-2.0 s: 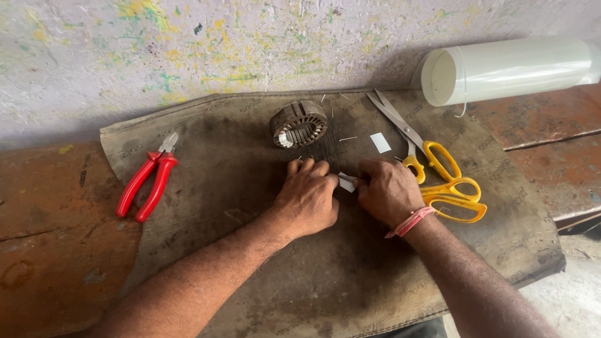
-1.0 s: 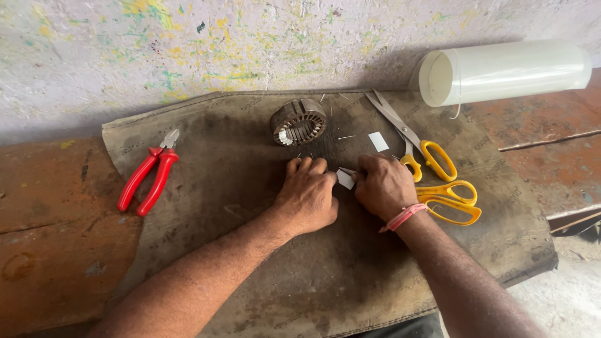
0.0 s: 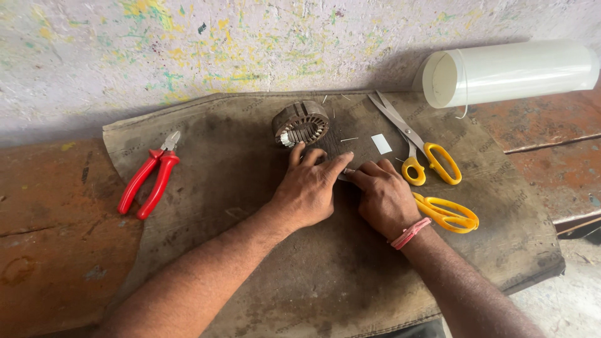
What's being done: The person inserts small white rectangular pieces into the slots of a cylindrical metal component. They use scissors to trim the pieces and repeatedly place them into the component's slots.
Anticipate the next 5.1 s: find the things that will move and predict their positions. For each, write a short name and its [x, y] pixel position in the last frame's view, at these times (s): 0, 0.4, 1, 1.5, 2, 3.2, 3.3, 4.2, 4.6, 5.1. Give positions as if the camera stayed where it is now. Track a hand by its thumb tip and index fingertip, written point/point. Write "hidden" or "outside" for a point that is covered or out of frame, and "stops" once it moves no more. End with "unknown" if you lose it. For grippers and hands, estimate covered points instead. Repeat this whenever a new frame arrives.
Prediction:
small white insulation piece: [347, 173] [348, 174] [346, 174] [321, 151] [296, 128] [294, 133] [295, 133] [298, 137] [298, 132] [308, 141]
left hand: [326, 186]/[348, 152] [328, 185]/[344, 154] [333, 173]/[348, 155] [318, 140]/[312, 130] [288, 110]/[284, 100] [286, 116]/[283, 105] [286, 117]/[283, 104] [289, 119]/[285, 104] [288, 119]/[285, 106] [297, 138]/[308, 120]
right hand: [365, 196]/[348, 176] [367, 203]/[350, 184] [359, 194]/[357, 186] [336, 147]/[334, 142] [309, 153]/[300, 133] [307, 154]/[296, 137] [307, 150]/[298, 136] [303, 147]/[299, 127] [306, 148]/[303, 142] [319, 143]/[318, 140]

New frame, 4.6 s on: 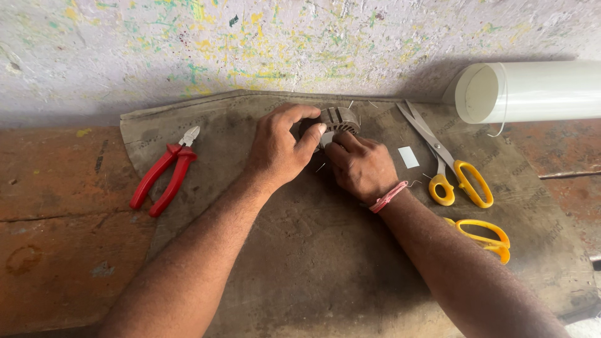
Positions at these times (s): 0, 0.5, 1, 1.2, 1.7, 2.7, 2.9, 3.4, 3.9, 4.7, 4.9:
small white insulation piece: [327, 140] [337, 151] [349, 163] [347, 164] [342, 127] [351, 96] [350, 94] [349, 95] [348, 96] [361, 118] [374, 160]
yellow-handled scissors: [442, 153] [442, 153] [446, 157] [445, 155] [396, 180] [380, 178] [378, 178] [379, 180] [379, 181] [417, 168] [450, 150]
left hand: [320, 126]/[317, 112] [329, 148]/[344, 130] [347, 161]/[347, 163] [349, 162]/[347, 164] [341, 124]/[342, 132] [348, 91]/[349, 100] [346, 89]/[346, 98] [346, 89]/[346, 100] [345, 92]/[344, 102] [361, 113]/[361, 116] [378, 159]/[388, 153]
right hand: [333, 157]/[331, 151] [351, 155]/[352, 152] [446, 188]/[466, 173] [446, 183]/[465, 161] [418, 230]/[396, 180] [398, 233]/[383, 185] [398, 232]/[382, 186] [396, 232]/[383, 187] [395, 232]/[384, 188] [417, 208]/[415, 176] [456, 182]/[461, 166]

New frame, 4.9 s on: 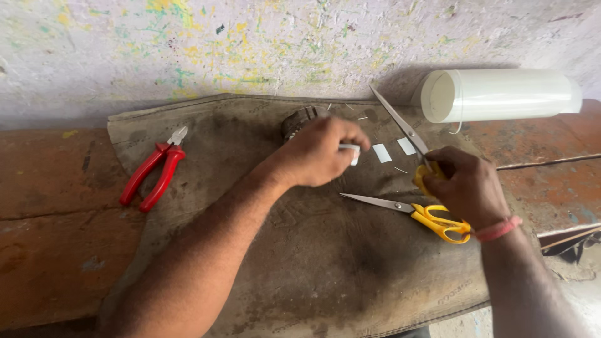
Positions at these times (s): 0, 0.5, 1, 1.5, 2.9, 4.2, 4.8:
small white insulation piece: [351, 154] [350, 184] [350, 189] [351, 194] [352, 195] [360, 185] [359, 184]
yellow-handled scissors: [419, 146] [431, 155] stops
yellow-handled scissors: [413, 209] [410, 207] [428, 198] [428, 198] [428, 198] [447, 212] [434, 211]
left hand: [355, 152]/[364, 148] [348, 177]/[350, 174] [345, 179]/[352, 175] [344, 183]/[345, 173] [340, 187]/[342, 190] [347, 198]/[339, 200] [346, 195]/[342, 197]
right hand: [424, 174]/[429, 160] [388, 207]/[389, 194] [372, 192]/[377, 178] [354, 190]/[356, 178] [361, 195]/[360, 190] [379, 185]/[381, 175] [368, 184]/[375, 182]

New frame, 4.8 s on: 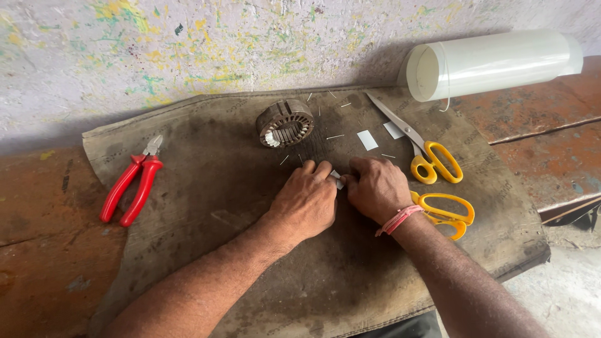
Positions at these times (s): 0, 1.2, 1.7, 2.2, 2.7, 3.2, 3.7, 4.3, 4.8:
small white insulation piece: [337, 179] [337, 182] [333, 175] [329, 173] [332, 176] [336, 179] [336, 180] [336, 173] [331, 156]
yellow-handled scissors: [415, 200] [410, 206] [405, 198] [401, 197] [404, 198] [408, 201] [410, 202] [406, 198] [406, 198]
left hand: [324, 192]/[322, 194] [325, 200]/[320, 196] [330, 197]/[318, 182] [313, 181]/[336, 152] [315, 184]/[332, 156] [317, 184]/[327, 168] [314, 185]/[325, 171] [325, 178]/[328, 172] [306, 151]/[307, 145]
right hand: [347, 178]/[354, 176] [343, 174]/[353, 174] [350, 188]/[343, 176] [349, 193]/[331, 174] [352, 197]/[335, 183] [352, 203]/[335, 187] [356, 207]/[337, 192] [350, 182]/[351, 169] [337, 166]/[342, 151]

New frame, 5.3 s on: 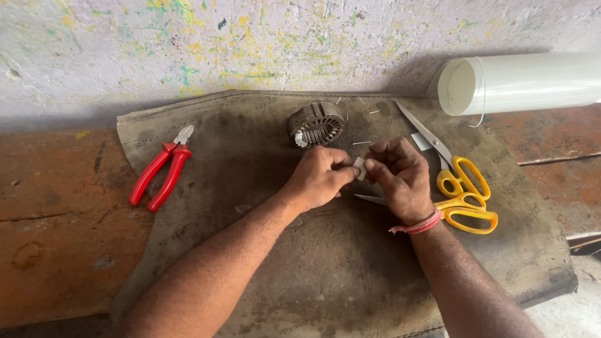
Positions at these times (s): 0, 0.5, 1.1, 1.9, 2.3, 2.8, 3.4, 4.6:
small white insulation piece: [360, 168] [357, 172] [357, 173] [357, 164] [353, 166] [329, 138] [326, 138] [331, 144]
left hand: [355, 170]/[355, 172] [353, 169]/[351, 168] [343, 166]/[345, 166] [342, 142]/[343, 142] [337, 123]/[321, 98] [305, 100]/[303, 98] [306, 105]/[307, 107] [327, 114]/[322, 110]
right hand: [369, 164]/[374, 150] [367, 173]/[363, 166] [354, 184]/[353, 157] [358, 172]/[362, 161] [352, 174]/[359, 162] [328, 144]/[335, 134] [327, 140]/[332, 137] [331, 150]/[336, 141]

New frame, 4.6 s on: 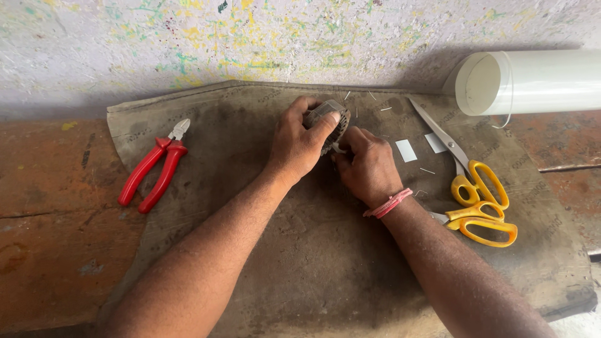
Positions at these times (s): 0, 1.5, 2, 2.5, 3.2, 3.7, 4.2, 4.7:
left hand: [334, 116]/[328, 110] [339, 124]/[335, 118] [340, 124]/[333, 117] [340, 123]/[326, 113] [339, 124]/[335, 119] [341, 123]/[330, 128] [340, 121]/[330, 127] [340, 122]/[333, 124]
right hand: [336, 154]/[343, 145] [334, 155]/[347, 108] [337, 151]/[352, 118] [335, 152]/[353, 123] [339, 146]/[354, 109] [338, 148]/[350, 112] [338, 150]/[349, 116] [336, 150]/[346, 133]

